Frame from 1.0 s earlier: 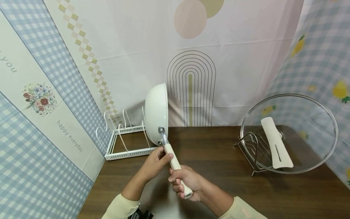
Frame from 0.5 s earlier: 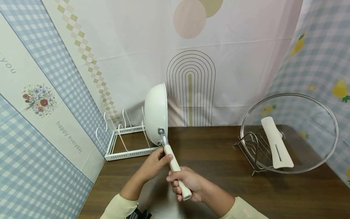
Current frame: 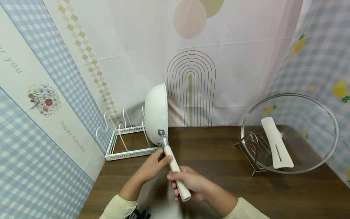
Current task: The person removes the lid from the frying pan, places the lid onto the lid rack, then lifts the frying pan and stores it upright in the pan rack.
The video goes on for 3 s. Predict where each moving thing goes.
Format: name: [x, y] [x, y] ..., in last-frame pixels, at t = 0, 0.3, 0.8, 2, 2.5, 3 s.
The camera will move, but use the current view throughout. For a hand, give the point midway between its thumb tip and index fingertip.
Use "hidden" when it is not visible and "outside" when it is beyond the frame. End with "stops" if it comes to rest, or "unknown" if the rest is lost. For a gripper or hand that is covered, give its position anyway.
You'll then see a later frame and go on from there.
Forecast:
left hand: [173, 157] [172, 158] [171, 159] [171, 163] stops
right hand: [169, 177] [170, 178] [172, 179] [174, 184] [174, 184] [177, 181]

